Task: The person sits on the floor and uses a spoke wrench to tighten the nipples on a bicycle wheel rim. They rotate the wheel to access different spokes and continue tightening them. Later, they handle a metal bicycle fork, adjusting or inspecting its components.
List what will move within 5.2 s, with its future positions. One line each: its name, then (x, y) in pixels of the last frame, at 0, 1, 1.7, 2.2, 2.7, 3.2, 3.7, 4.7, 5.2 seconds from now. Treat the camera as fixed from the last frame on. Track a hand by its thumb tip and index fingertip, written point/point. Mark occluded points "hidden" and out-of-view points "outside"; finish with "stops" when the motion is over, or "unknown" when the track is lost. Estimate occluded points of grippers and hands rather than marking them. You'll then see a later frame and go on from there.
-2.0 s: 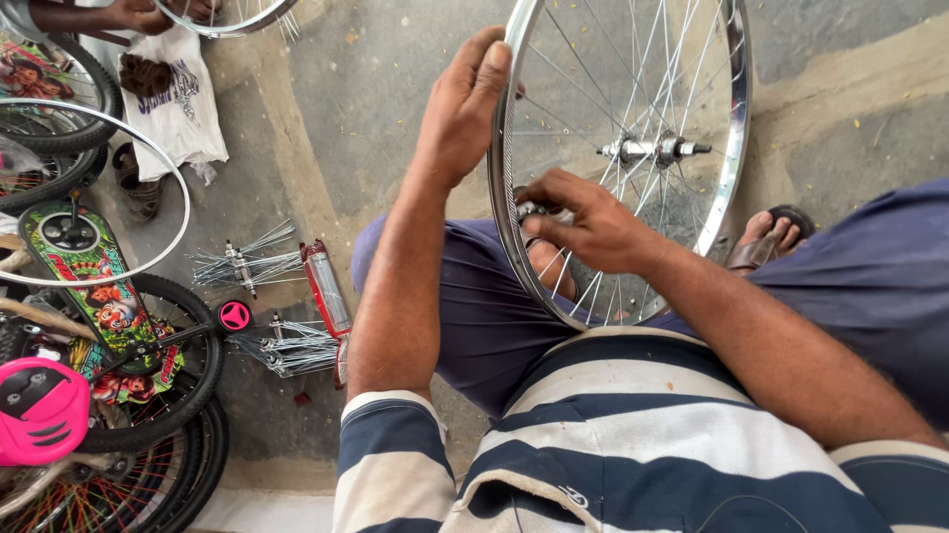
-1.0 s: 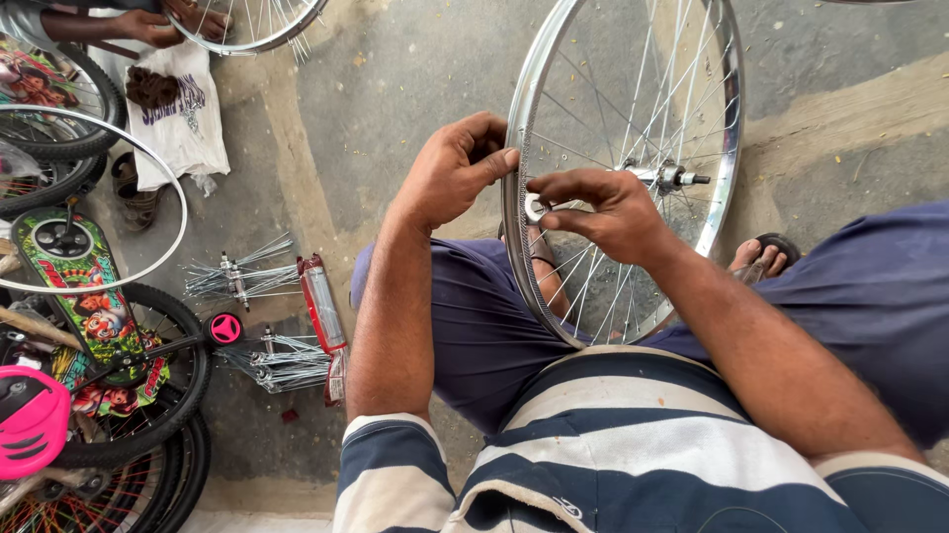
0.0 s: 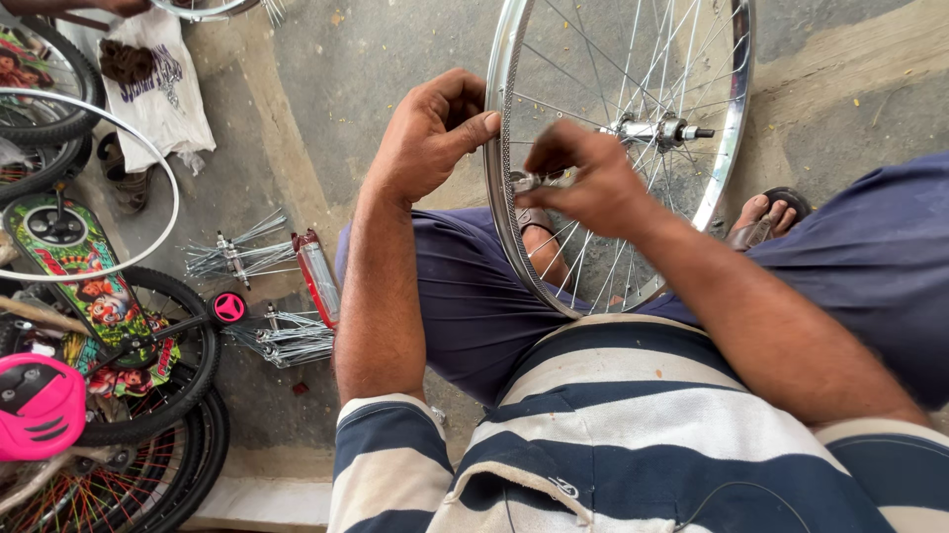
small round metal spoke wrench: (525, 184) (526, 182) (527, 184) (518, 190) (543, 159) (527, 168) (528, 175) (523, 167) (531, 171)
left hand: (500, 117)/(495, 107) (499, 120)/(492, 111) (498, 120)/(491, 110) (487, 63)/(496, 64) (495, 139)/(493, 137) (501, 148)/(497, 145) stops
right hand: (515, 207)/(525, 170) (514, 203)/(503, 170) (524, 207)/(520, 163) (508, 203)/(500, 172) (543, 186)/(546, 163) (520, 191)/(520, 159) (521, 188)/(520, 152) (530, 161)/(519, 164) (525, 191)/(535, 164)

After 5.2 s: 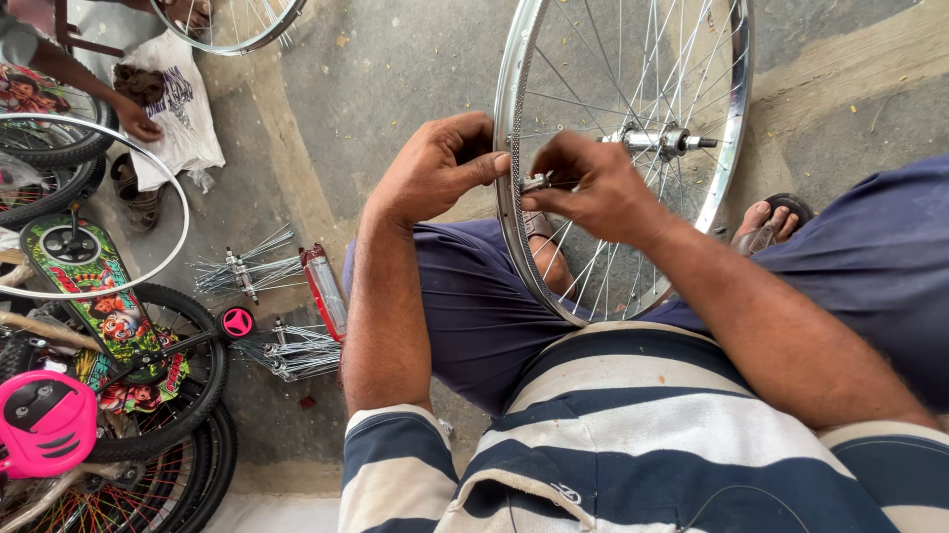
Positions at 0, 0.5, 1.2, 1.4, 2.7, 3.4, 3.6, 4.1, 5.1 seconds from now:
silver spoked bicycle wheel: (635, 135) (630, 135) (631, 143) (628, 140) (630, 139) (622, 142) (619, 134) (626, 121) (628, 115)
small round metal spoke wrench: (535, 182) (530, 181) (533, 191) (526, 182) (528, 185) (517, 188) (512, 186) (527, 140) (523, 149)
left hand: (512, 161)/(509, 155) (509, 165)/(504, 155) (513, 166)/(503, 156) (510, 162)/(494, 157) (507, 166)/(497, 161) (486, 115)/(497, 116) (489, 77)/(497, 77) (498, 139)/(491, 135) (500, 146)/(495, 136)
right hand: (530, 202)/(539, 176) (550, 184)/(532, 176) (529, 209)/(532, 176) (534, 195)/(532, 189) (524, 207)/(537, 177) (524, 193)/(511, 180) (519, 213)/(521, 197) (530, 162)/(524, 142) (520, 180)/(512, 136)

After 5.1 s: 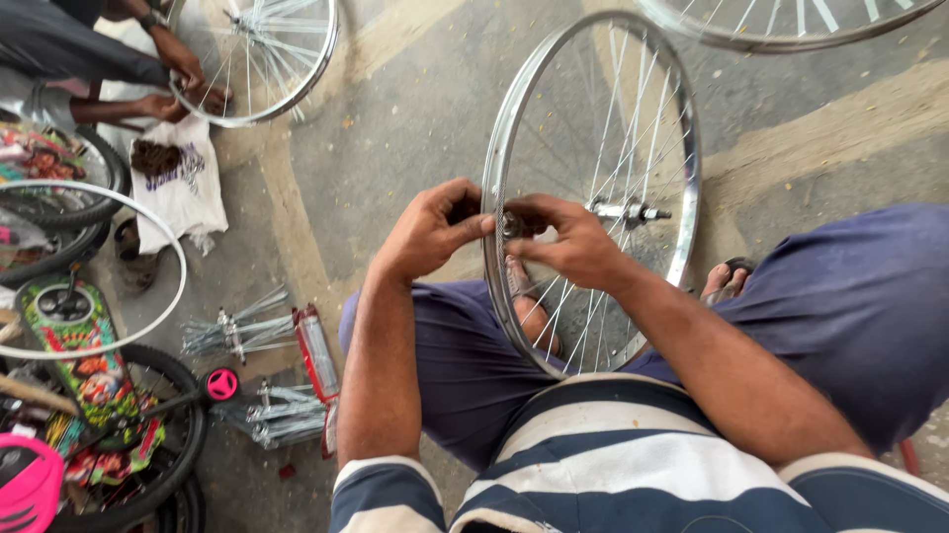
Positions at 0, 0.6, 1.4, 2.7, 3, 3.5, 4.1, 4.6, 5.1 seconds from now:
silver spoked bicycle wheel: (599, 201) (607, 211) (561, 206) (585, 237) stops
small round metal spoke wrench: (512, 225) (529, 230) outside (501, 283) (499, 289) (501, 294) (507, 294) (506, 297) (496, 296)
left hand: (493, 222)/(488, 213) (534, 210)/(496, 187) (511, 229)/(522, 170) (472, 212)/(473, 180) (491, 171)/(475, 137) (486, 173)/(475, 154) stops
right hand: (509, 251)/(503, 214) (531, 239)/(523, 220) outside (512, 301)/(507, 287) (500, 306)/(497, 282) (498, 319)/(487, 271) (507, 307)/(504, 276) (494, 320)/(488, 282) (491, 315)/(494, 301)

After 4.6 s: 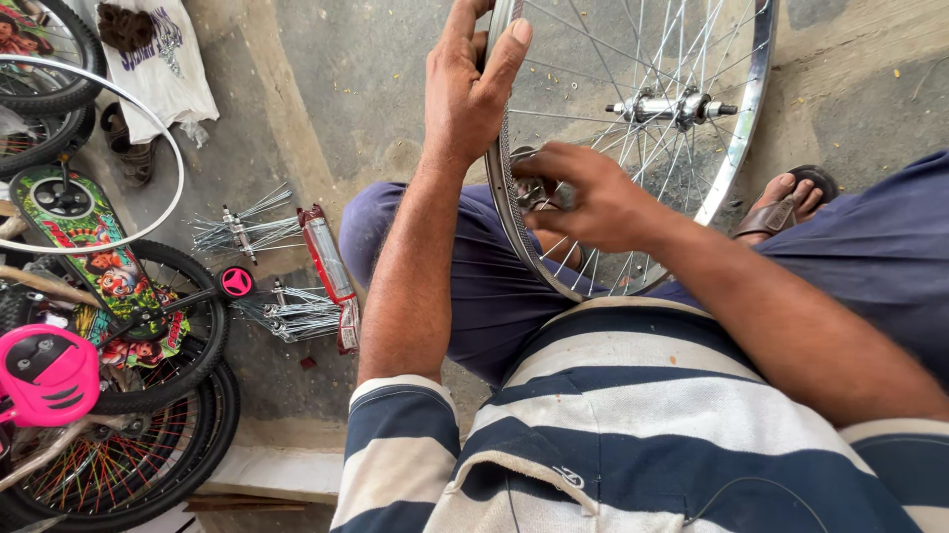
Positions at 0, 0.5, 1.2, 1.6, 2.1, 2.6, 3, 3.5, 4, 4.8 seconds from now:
silver spoked bicycle wheel: (644, 104) (637, 111) (627, 110) (622, 107) (638, 98) stops
small round metal spoke wrench: (537, 194) (525, 194) (522, 200) (543, 180) (527, 193) (530, 197) (527, 193) (525, 197) (527, 199) (515, 185)
left hand: (520, 30)/(505, 3) (519, 33)/(505, 3) outside (491, 13)/(516, 21) (494, 17)/(518, 17) (495, 16)/(519, 16) (494, 15)/(514, 20) (493, 20)/(512, 25) (489, 20)/(509, 24) (490, 16)/(506, 6)
right hand: (522, 223)/(515, 177) (518, 216)/(523, 200) (517, 217)/(510, 195) (553, 211)/(554, 187) (522, 214)/(526, 205) (538, 213)/(534, 180) (533, 216)/(529, 172) (517, 219)/(512, 207) (531, 212)/(528, 182) (515, 198)/(513, 186)

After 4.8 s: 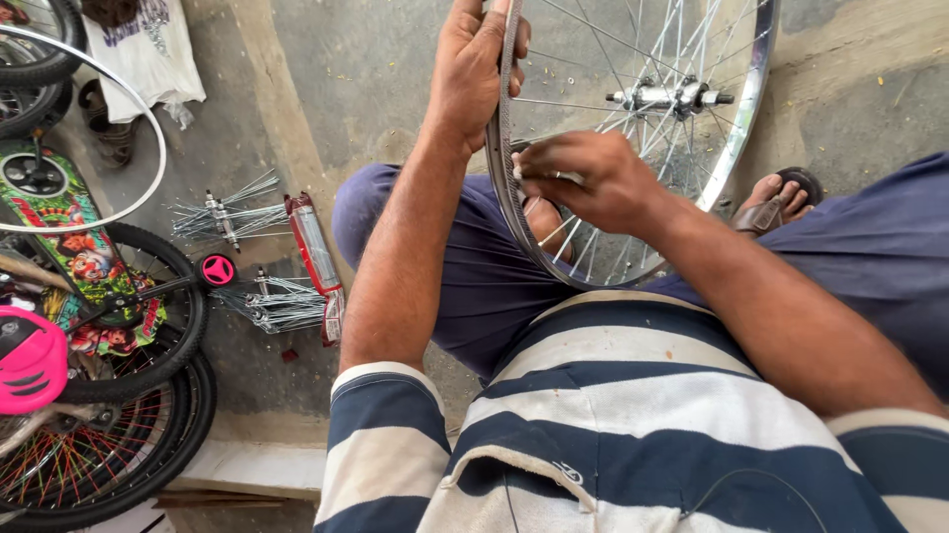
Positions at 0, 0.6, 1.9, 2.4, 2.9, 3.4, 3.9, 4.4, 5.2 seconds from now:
small round metal spoke wrench: (520, 173) (533, 188) (535, 187) (527, 183) (535, 187) (541, 190) (552, 192) (531, 188) (537, 195)
left hand: outside (505, 2)/outside (505, 8)/outside (506, 5)/outside (510, 5)/outside outside outside/(524, 13) (507, 2)/outside (503, 3)/(523, 11)
right hand: (521, 187)/(519, 175) (529, 211)/(520, 165) (529, 213)/(520, 165) (519, 208)/(526, 190) (537, 198)/(534, 172) (529, 222)/(524, 172) (558, 221)/(555, 202) (531, 209)/(531, 193) (533, 211)/(545, 178)

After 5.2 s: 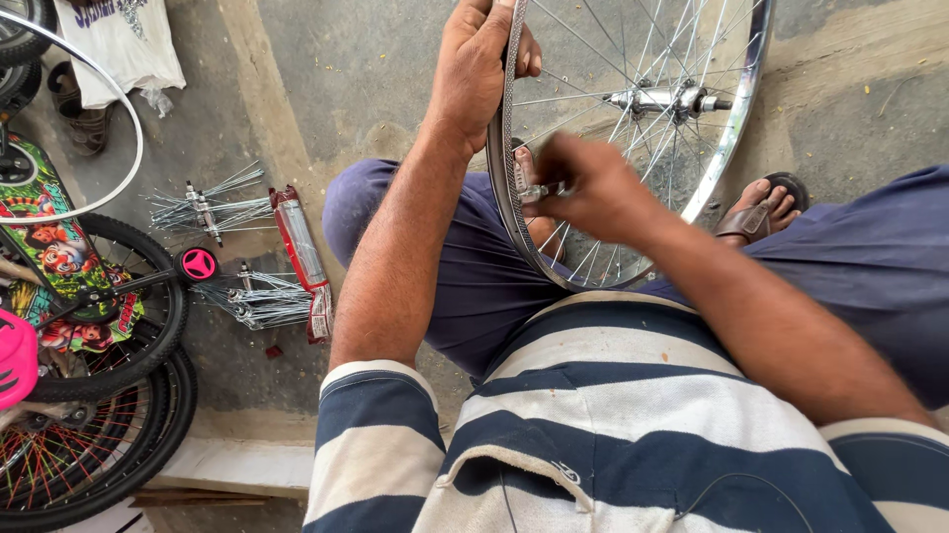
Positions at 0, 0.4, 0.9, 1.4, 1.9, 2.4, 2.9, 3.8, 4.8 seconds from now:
small round metal spoke wrench: (537, 191) (531, 192) (528, 186) (540, 189) (531, 192) (543, 188) (522, 163) (530, 170) (526, 173)
right hand: (533, 207)/(544, 174) (538, 202)/(538, 173) (520, 204)/(526, 202) (531, 207)/(539, 176) (530, 216)/(526, 163) (554, 207)/(548, 192) (531, 171)/(520, 166) (522, 193)/(530, 159) (523, 191)/(525, 177)

